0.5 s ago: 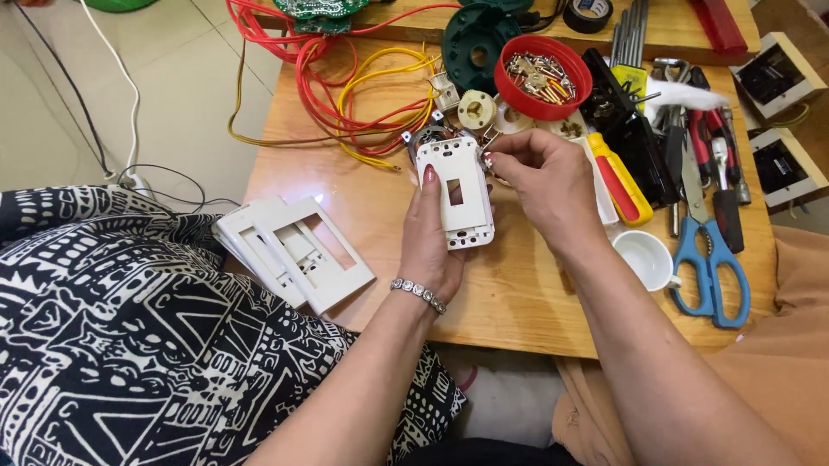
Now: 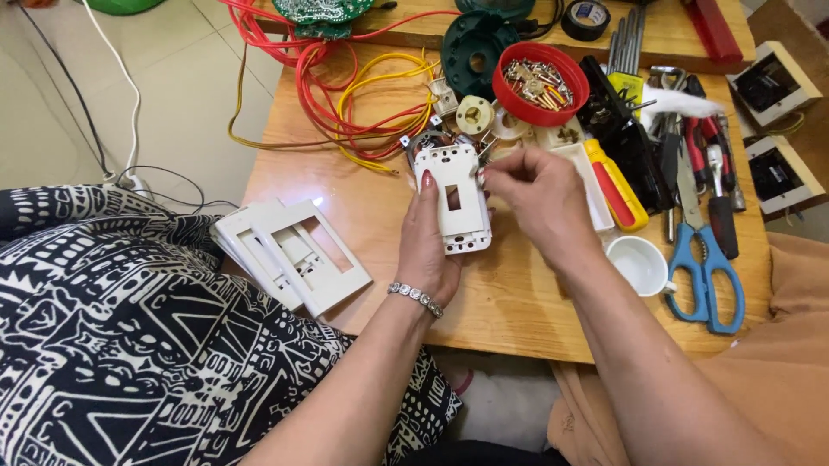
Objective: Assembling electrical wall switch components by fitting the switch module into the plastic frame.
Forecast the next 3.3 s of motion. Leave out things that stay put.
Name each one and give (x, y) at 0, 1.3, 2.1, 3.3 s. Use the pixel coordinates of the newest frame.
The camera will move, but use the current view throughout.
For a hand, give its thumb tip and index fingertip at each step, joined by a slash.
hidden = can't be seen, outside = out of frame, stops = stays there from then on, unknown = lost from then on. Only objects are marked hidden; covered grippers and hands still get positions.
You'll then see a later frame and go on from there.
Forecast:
left hand: (425, 179)/(444, 176) (429, 177)/(448, 181) (419, 174)/(442, 168) (423, 175)/(460, 162)
right hand: (481, 182)/(487, 173) (481, 195)/(495, 194) (486, 234)/(489, 230) (489, 230)/(493, 233)

